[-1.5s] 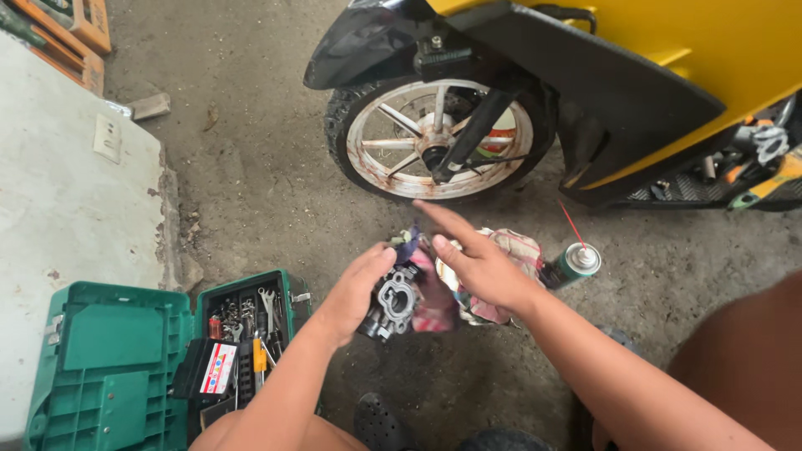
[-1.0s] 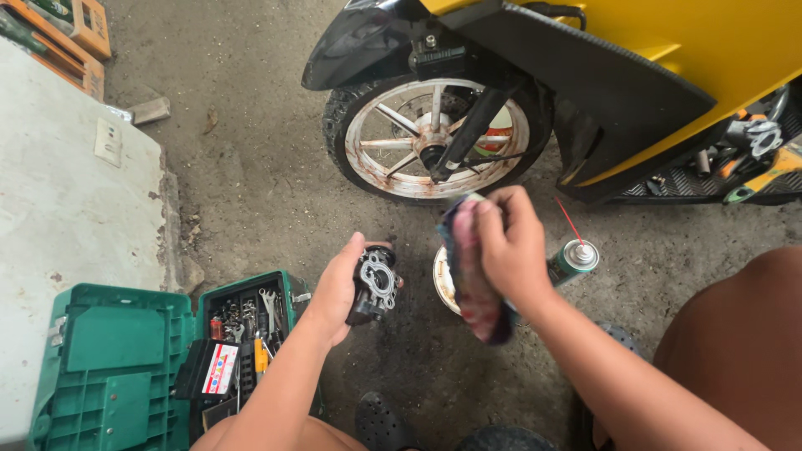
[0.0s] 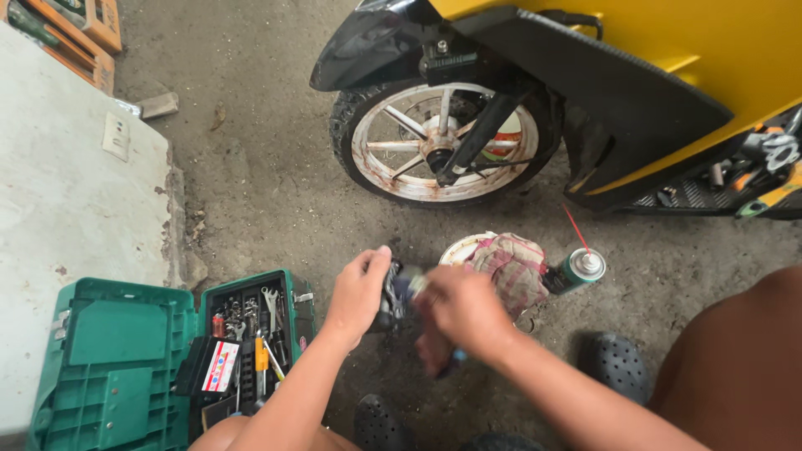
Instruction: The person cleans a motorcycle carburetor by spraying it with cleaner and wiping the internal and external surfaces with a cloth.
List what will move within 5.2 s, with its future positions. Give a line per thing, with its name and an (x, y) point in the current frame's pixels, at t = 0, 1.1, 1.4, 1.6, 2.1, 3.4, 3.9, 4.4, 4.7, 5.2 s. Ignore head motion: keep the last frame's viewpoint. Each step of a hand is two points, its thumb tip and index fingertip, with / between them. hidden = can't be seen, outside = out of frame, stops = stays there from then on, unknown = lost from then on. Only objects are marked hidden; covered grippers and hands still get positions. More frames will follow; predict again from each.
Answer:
metal carburetor: (392, 297) (383, 293) (379, 294) (371, 287) (370, 284) (382, 296) (377, 284) (390, 292) (388, 287) (383, 287)
multicolored patchwork cloth: (434, 341) (414, 252) (408, 269) (426, 265) (436, 267) (407, 265) (431, 296) (428, 320) (433, 303) (403, 279)
left hand: (384, 249)/(391, 267) (367, 245)/(404, 263) (364, 246)/(400, 257) (350, 239)/(395, 242) (350, 239)/(399, 236) (376, 257)/(404, 250) (360, 243)/(391, 236) (377, 252)/(408, 253) (371, 249)/(400, 245) (380, 246)/(395, 237)
right hand: (427, 287)/(431, 284) (433, 276)/(416, 252) (437, 287)/(412, 274) (446, 264)/(434, 249) (461, 233)/(453, 238) (419, 307)/(405, 298) (445, 258)/(446, 248) (434, 258)/(429, 260) (439, 249)/(438, 248) (421, 314)/(396, 286)

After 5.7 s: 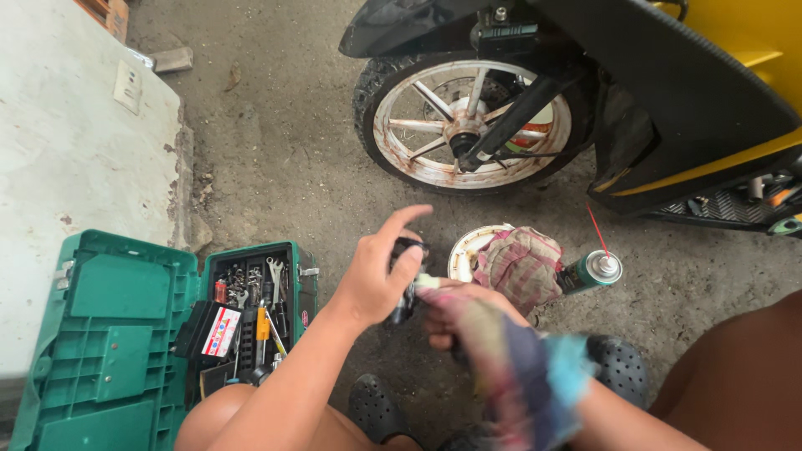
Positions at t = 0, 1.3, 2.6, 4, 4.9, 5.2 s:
metal carburetor: (403, 278) (402, 285) (394, 278) (376, 266) (394, 283) (393, 280)
multicolored patchwork cloth: (508, 363) (451, 379) (424, 281) (492, 336) (475, 381) (424, 273)
left hand: (417, 252)/(422, 213) (422, 261)/(421, 206) (398, 235)/(404, 198) (355, 212)/(388, 182) (390, 238)/(396, 189) (390, 239)/(393, 189)
right hand: (437, 295)/(430, 297) (425, 313)/(415, 304) (429, 321)/(404, 284) (477, 248)/(456, 239) (429, 309)/(406, 289) (437, 309)/(409, 286)

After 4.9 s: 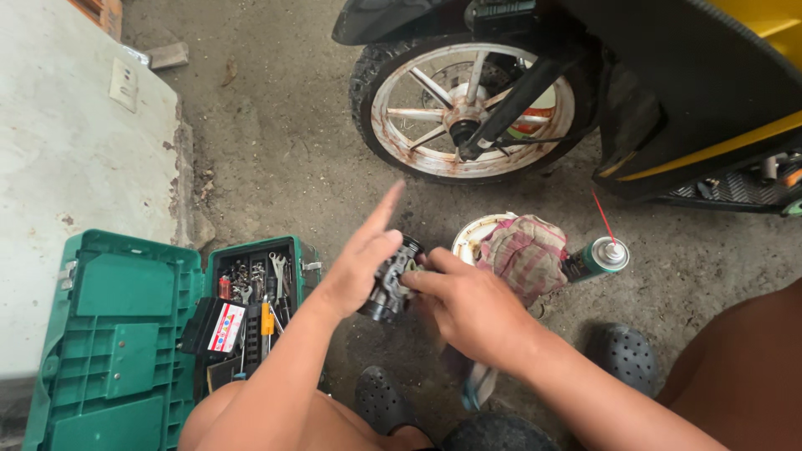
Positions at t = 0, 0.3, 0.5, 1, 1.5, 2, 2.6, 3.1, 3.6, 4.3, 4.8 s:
metal carburetor: (392, 278) (391, 275) (395, 274) (388, 273) (371, 263) (397, 277) (391, 257) (398, 269) (385, 263) (387, 217) (383, 219)
multicolored patchwork cloth: (476, 376) (422, 268) (420, 270) (476, 357) (480, 319) (522, 310) (431, 350) (441, 366) (484, 337) (449, 312) (462, 319)
left hand: (387, 233)/(392, 182) (386, 233)/(389, 182) (401, 239)/(394, 181) (391, 240)/(375, 175) (344, 217)/(368, 168) (405, 241)/(397, 186) (394, 239)/(365, 166) (399, 239)/(373, 166) (386, 222)/(361, 175) (361, 201)/(382, 210) (349, 198)/(373, 204)
right hand: (428, 304)/(404, 284) (436, 304)/(407, 281) (424, 306)/(410, 287) (434, 285)/(411, 275) (458, 250)/(442, 239) (429, 303)/(410, 283) (431, 265)/(414, 276) (415, 292)/(405, 282) (458, 254)/(440, 250) (466, 241)/(455, 237) (441, 262)/(437, 237)

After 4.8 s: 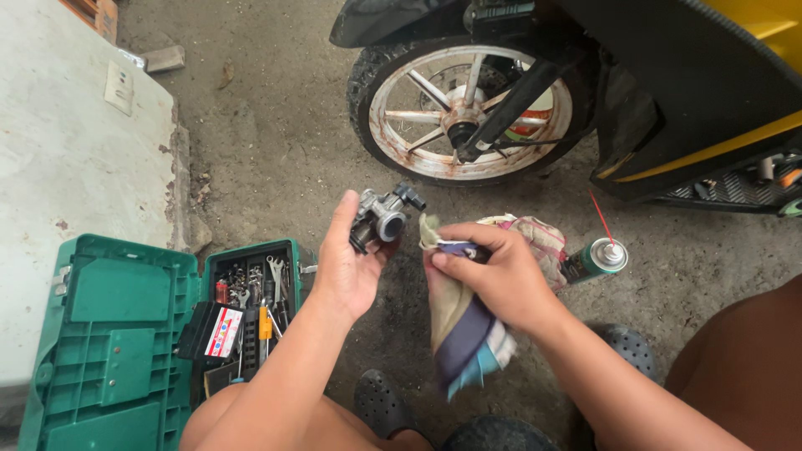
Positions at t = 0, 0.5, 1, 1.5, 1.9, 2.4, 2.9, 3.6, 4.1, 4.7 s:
metal carburetor: (382, 218) (408, 219) (405, 228) (370, 212) (373, 217) (405, 224) (404, 222) (392, 220) (388, 219) (405, 224)
multicolored patchwork cloth: (461, 316) (436, 241) (416, 328) (471, 340) (446, 278) (434, 242) (418, 320) (423, 327) (428, 302) (449, 317)
left hand: (349, 196)/(372, 203) (386, 214)/(382, 220) (407, 223)/(379, 223) (331, 193)/(366, 199) (333, 197)/(368, 203) (397, 213)/(391, 197) (396, 206)/(385, 194) (357, 210)/(386, 203) (353, 204)/(371, 201) (392, 216)/(372, 186)
right hand: (440, 259)/(436, 235) (430, 282)/(421, 239) (428, 279)/(408, 257) (459, 273)/(432, 267) (444, 260)/(426, 221) (433, 279)/(417, 248) (417, 284)/(406, 249) (420, 267)/(399, 242) (426, 264)/(427, 231) (421, 274)/(416, 249)

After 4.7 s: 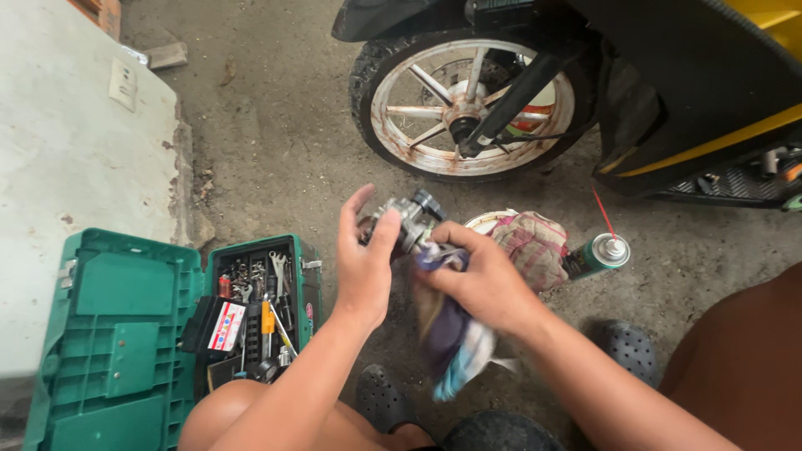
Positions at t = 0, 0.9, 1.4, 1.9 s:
multicolored patchwork cloth: (449, 316) (422, 313) (417, 326) (421, 335)
right hand: (421, 272)/(416, 247) (413, 281)/(399, 243) (416, 289)/(396, 258) (411, 290)/(402, 268)

